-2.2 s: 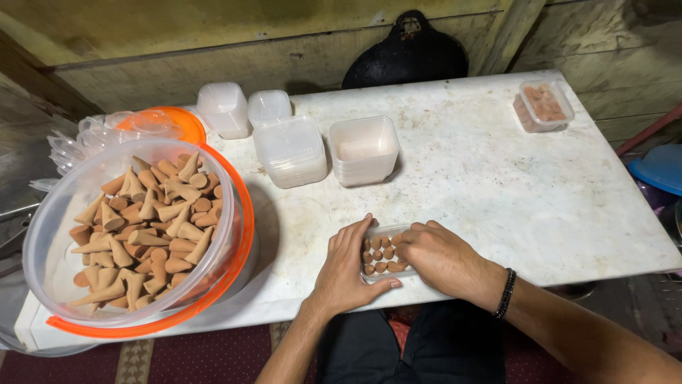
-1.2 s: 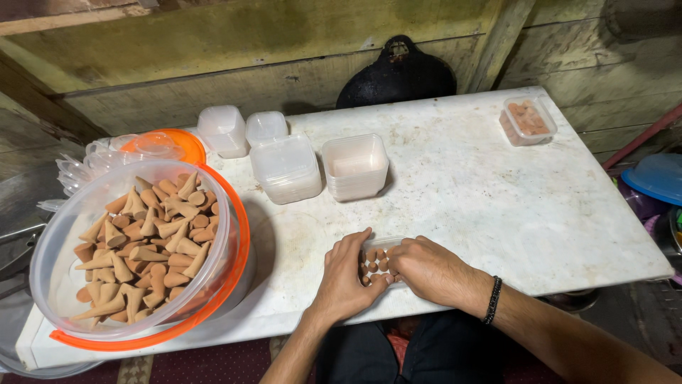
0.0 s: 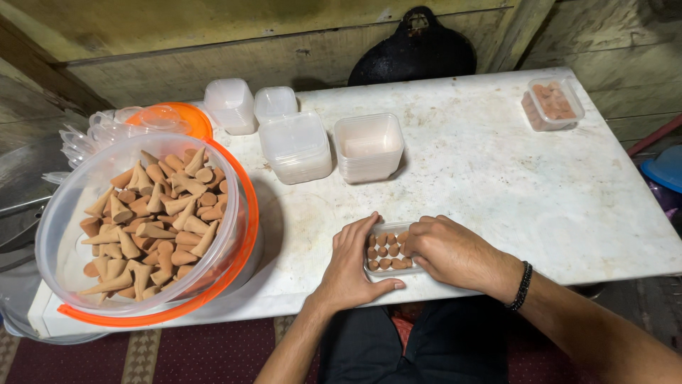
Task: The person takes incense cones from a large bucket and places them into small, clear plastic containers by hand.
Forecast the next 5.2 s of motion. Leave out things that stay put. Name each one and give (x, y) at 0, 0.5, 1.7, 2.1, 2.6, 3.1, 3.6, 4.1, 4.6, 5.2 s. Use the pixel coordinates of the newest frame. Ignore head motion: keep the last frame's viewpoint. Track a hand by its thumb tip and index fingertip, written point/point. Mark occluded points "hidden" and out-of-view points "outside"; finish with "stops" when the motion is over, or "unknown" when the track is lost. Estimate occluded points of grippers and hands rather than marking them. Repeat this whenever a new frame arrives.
left hand: (404, 287)/(378, 216) (404, 282)/(380, 217) (404, 282)/(380, 219) (404, 283)/(380, 217) (404, 283)/(380, 218) (351, 267)/(335, 228) (143, 275)/(145, 251) (67, 227)/(72, 201) (71, 233)/(76, 201) (147, 251)/(149, 221)
right hand: (419, 260)/(415, 262) (415, 263)/(415, 264) (410, 262)/(413, 264) (418, 257)/(416, 260) (421, 252)/(419, 255) (368, 225)/(357, 215) (207, 172)/(191, 160) (173, 161)/(161, 144) (176, 165)/(165, 144) (177, 168)/(166, 146)

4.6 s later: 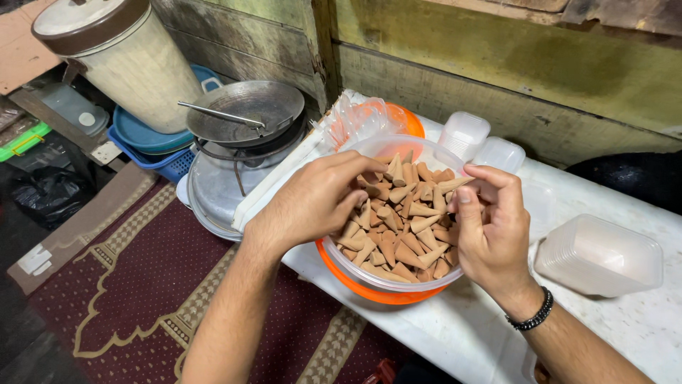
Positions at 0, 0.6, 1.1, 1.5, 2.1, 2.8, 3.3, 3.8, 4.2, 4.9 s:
brown incense cone: hidden hidden hidden hidden (421, 198) (432, 192) (432, 191) (433, 193) (574, 287) outside
left hand: (364, 193)/(383, 173) (381, 233)/(399, 211) (385, 254)/(390, 244) (396, 238)/(392, 233) (399, 230)/(395, 214) (410, 257)/(401, 247) (409, 264)/(395, 251) (411, 257)/(406, 248) (459, 266)/(457, 245) (561, 329)/(556, 318)
right hand: (467, 187)/(469, 166) (464, 189)/(468, 168) (464, 190)/(469, 168) (447, 195)/(442, 191) (434, 203)/(437, 194) (438, 200)/(443, 191) (438, 199)/(443, 190) (443, 200)/(449, 189) (577, 287)/(570, 282) outside/(637, 383)

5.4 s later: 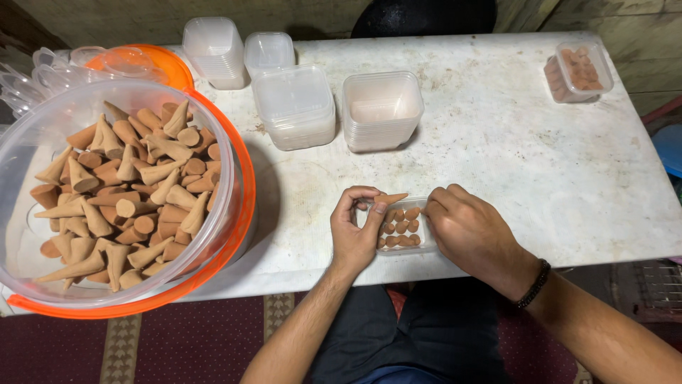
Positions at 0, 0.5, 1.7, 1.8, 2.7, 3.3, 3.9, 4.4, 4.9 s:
brown incense cone: (391, 198) (392, 199) (408, 209) (409, 210) (432, 221) (425, 219) (426, 218) stops
left hand: (383, 201)/(375, 194) (384, 201)/(376, 194) (409, 214)/(397, 204) (422, 221)/(406, 204) (376, 195)/(380, 190) stops
right hand: (433, 216)/(436, 219) (430, 217)/(435, 221) (425, 223)/(419, 206) (423, 224)/(414, 212) (434, 229)/(436, 226) (427, 228)/(434, 230) (428, 227)/(435, 227) (429, 225)/(437, 222) (444, 224)/(446, 215)

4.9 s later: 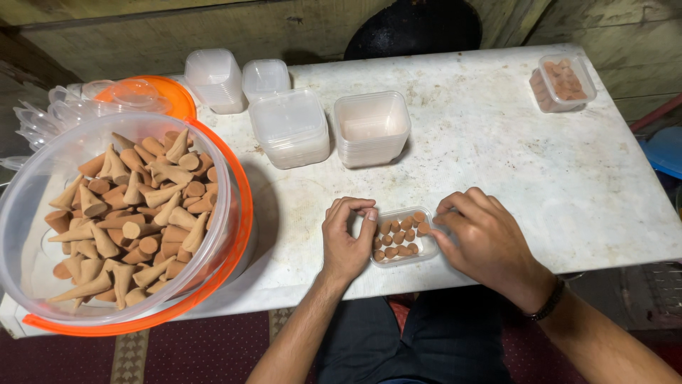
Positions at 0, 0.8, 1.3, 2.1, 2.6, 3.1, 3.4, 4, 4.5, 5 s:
brown incense cone: hidden hidden hidden hidden outside (386, 251) (402, 242) (428, 255) (426, 250) (426, 247)
left hand: (372, 211)/(374, 205) (199, 317)/(196, 287) (61, 215)/(65, 199) (71, 164)/(76, 166) (250, 215)/(251, 217) (387, 217)/(390, 219) (394, 221)/(397, 224) (412, 277)/(390, 212) stops
right hand: (436, 233)/(438, 225) (229, 186)/(220, 181) (149, 146)/(94, 133) (146, 147)/(96, 127) (313, 227)/(305, 193) (414, 246)/(418, 224) (421, 243)/(423, 227) (435, 251)/(432, 248) (429, 254)/(433, 253) (426, 249)/(436, 254)

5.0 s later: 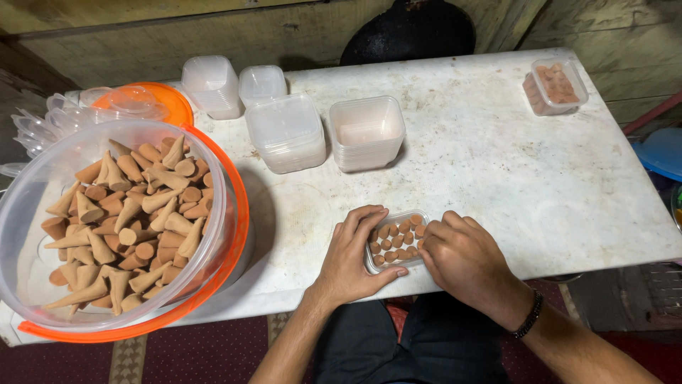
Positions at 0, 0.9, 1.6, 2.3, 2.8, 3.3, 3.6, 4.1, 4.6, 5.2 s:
small clear plastic container: (399, 240) (400, 240) (398, 241) (388, 252) (388, 253) (385, 258) stops
left hand: (407, 272)/(388, 213) (409, 275)/(391, 214) (402, 271)/(388, 215) (388, 284)/(376, 220) (389, 286)/(372, 220) (344, 280)/(334, 235) (210, 300)/(196, 261) (33, 232)/(42, 200) (119, 257)/(107, 224) (143, 246)/(147, 210)
right hand: (423, 249)/(433, 254) (444, 241)/(447, 237) (445, 245)/(446, 239) (437, 249)/(438, 242) (436, 250)/(438, 242) (382, 245)/(379, 227) (278, 222)/(261, 207) (119, 174)/(95, 164) (151, 175)/(95, 169) (153, 177)/(98, 168)

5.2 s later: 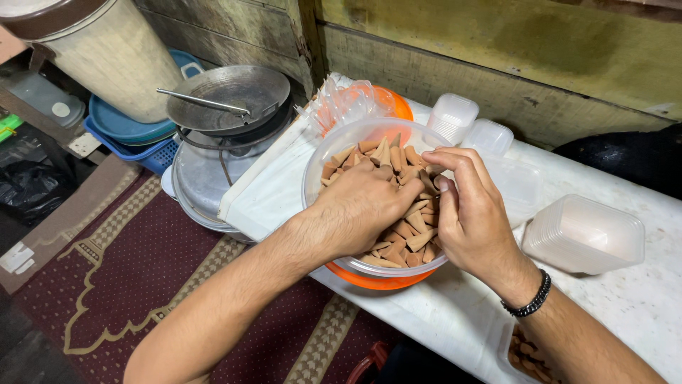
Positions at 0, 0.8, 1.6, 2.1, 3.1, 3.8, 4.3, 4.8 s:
left hand: (375, 216)/(404, 195) (379, 207)/(395, 163) (352, 143)/(367, 125) (364, 149)/(365, 135) (339, 152)/(345, 136) (346, 150)/(348, 145) (370, 180)/(370, 174) (374, 157)/(370, 150)

